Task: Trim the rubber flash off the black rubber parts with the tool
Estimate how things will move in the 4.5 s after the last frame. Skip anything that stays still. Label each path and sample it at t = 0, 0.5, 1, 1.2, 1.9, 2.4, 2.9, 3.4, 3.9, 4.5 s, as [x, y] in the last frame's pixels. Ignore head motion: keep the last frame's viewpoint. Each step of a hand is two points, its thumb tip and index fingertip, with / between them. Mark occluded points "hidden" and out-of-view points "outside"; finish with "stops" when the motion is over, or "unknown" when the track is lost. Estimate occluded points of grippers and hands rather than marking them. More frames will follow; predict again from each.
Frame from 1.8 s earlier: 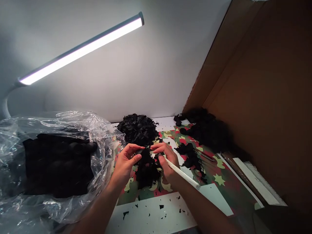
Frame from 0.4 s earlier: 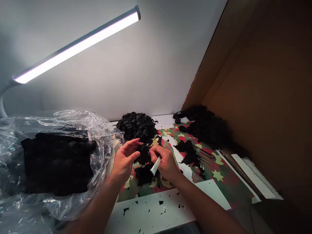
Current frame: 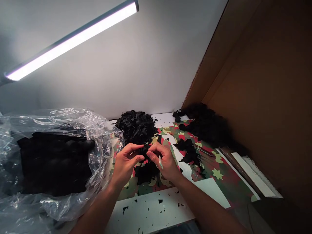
white trimming tool: [161, 162] [185, 153] [169, 174] [168, 174] [167, 175] [174, 150] [181, 155] [174, 160] [167, 167] [173, 147]
left hand: [145, 155]/[144, 147] [143, 155]/[143, 150] [143, 155]/[144, 152] [144, 156]/[145, 153] [146, 157]/[146, 154] [146, 158]/[146, 151] [141, 152]/[140, 145] [139, 148]/[136, 144] [140, 150]/[139, 145] [142, 152]/[143, 146]
right hand: [147, 152]/[149, 157] [168, 144]/[154, 150] [148, 159]/[149, 162] [148, 159]/[148, 163] [147, 159]/[147, 164] [155, 143]/[156, 149] [161, 143]/[158, 150] [155, 149]/[154, 148] [149, 157]/[149, 160] [161, 141]/[163, 145]

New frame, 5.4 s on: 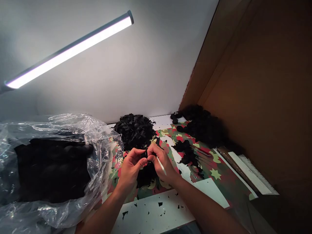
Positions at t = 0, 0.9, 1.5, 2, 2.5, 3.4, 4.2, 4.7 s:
white trimming tool: [161, 165] [154, 165] [150, 177] [161, 148] [171, 162] [169, 172] [165, 179] [176, 150]
round black rubber part: [144, 155] [141, 151] [136, 146] [138, 150] [138, 149] [139, 152] stops
left hand: [147, 157]/[145, 153] [138, 151]/[138, 147] [133, 150]/[128, 146] [137, 151]/[136, 147] [135, 149]/[135, 144] [142, 157]/[136, 146] [143, 159]/[137, 152] [141, 159]/[135, 152]
right hand: [147, 154]/[152, 160] [146, 154]/[144, 149] [146, 162]/[144, 166] [156, 144]/[155, 146] [159, 147]/[150, 149] [147, 158]/[148, 161] [149, 158]/[145, 161] [156, 143]/[156, 149]

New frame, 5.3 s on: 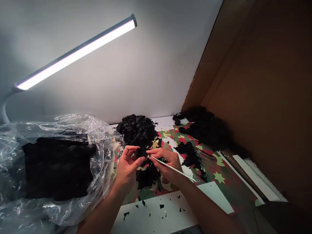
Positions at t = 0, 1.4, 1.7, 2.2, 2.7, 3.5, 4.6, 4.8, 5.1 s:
white trimming tool: [173, 169] [170, 156] [177, 155] [176, 159] [168, 165] [170, 159] [145, 176] [149, 174] [144, 186]
round black rubber part: [141, 153] hidden [68, 167] stops
black rubber part with flash: [147, 177] [147, 177] [149, 176] [146, 158] [144, 156] [141, 151] [141, 161] [141, 160] [143, 164]
left hand: [144, 157]/[138, 150] [68, 157]/[66, 146] [147, 177]/[151, 173] [143, 154]/[138, 149] [147, 158]/[141, 153] [139, 153]/[132, 144] [142, 163]/[147, 159] [144, 162]/[147, 159] [146, 156]/[147, 158]
right hand: [151, 158]/[152, 162] [155, 150]/[159, 156] [158, 148]/[162, 155] [155, 151]/[155, 155] [150, 156]/[148, 159] [152, 153]/[155, 159] [147, 158]/[147, 161] [146, 159]/[150, 166] [147, 160]/[149, 169]

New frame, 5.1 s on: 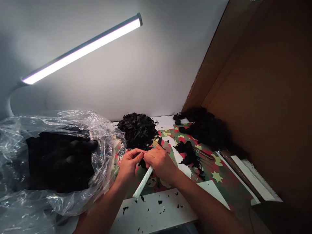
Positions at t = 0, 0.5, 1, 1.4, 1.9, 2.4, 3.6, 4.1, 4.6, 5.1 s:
white trimming tool: [143, 181] [152, 179] [153, 172] [160, 164] [169, 154] [166, 144] [155, 160] [148, 175] [168, 141] [184, 161]
black rubber part with flash: [143, 161] [148, 162] [141, 153] [146, 155] [144, 155] [145, 156] [145, 156] [143, 158] stops
left hand: [146, 153]/[147, 155] [150, 149]/[150, 152] [138, 146]/[137, 140] [146, 155]/[144, 146] [143, 153]/[143, 147] [148, 161]/[150, 151] [145, 159]/[149, 154] [142, 159]/[148, 155] [141, 157]/[146, 155] [140, 156]/[144, 154]
right hand: [147, 157]/[149, 166] [153, 157]/[155, 166] [149, 155]/[155, 165] [148, 152]/[147, 156] [149, 152]/[151, 159] [152, 147]/[152, 158] [149, 156]/[147, 152] [149, 157]/[145, 158] [156, 147]/[153, 147] [159, 149]/[151, 148]

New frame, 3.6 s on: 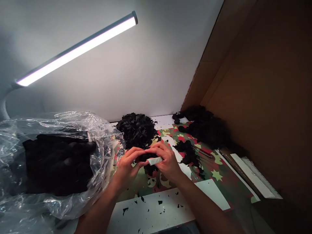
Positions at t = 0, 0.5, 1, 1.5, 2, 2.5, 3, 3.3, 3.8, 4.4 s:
white trimming tool: [155, 161] [147, 175] [167, 141] [183, 161] [168, 169] [167, 169] [175, 159] [167, 168] [166, 170] [173, 157]
black rubber part with flash: [144, 157] [142, 158] [143, 158] [142, 156] [141, 158] [140, 157] [141, 156] [140, 156] [141, 156] [138, 153]
left hand: [144, 160]/[148, 154] [141, 160]/[147, 156] [140, 158]/[145, 156] [139, 156]/[144, 154] [139, 157]/[144, 156] [138, 157]/[143, 156] [137, 157]/[142, 155] [137, 157]/[142, 155] [139, 157]/[142, 155] [133, 151]/[132, 147]
right hand: [148, 157]/[146, 152] [148, 157]/[144, 159] [155, 147]/[153, 147] [158, 149]/[150, 148] [146, 159]/[147, 163] [146, 158]/[148, 164] [154, 148]/[155, 153] [146, 159]/[149, 163] [149, 154]/[147, 159] [154, 150]/[157, 157]

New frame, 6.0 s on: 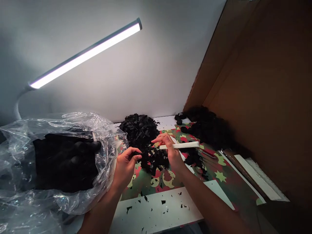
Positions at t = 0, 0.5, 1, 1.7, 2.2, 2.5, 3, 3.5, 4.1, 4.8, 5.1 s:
white trimming tool: [179, 146] [171, 167] [168, 168] [175, 159] [171, 168] [169, 173] [170, 167] [168, 173] [173, 160] [169, 171] [165, 178]
right hand: [166, 137]/[154, 145] [149, 158]/[151, 161] [149, 159]/[149, 163] [152, 153]/[154, 157] [150, 159]/[153, 163] [150, 160]/[151, 164] [150, 159]/[152, 163] [149, 161]/[149, 165] [152, 153]/[153, 157] [150, 162]/[149, 164] [149, 160]/[148, 164]

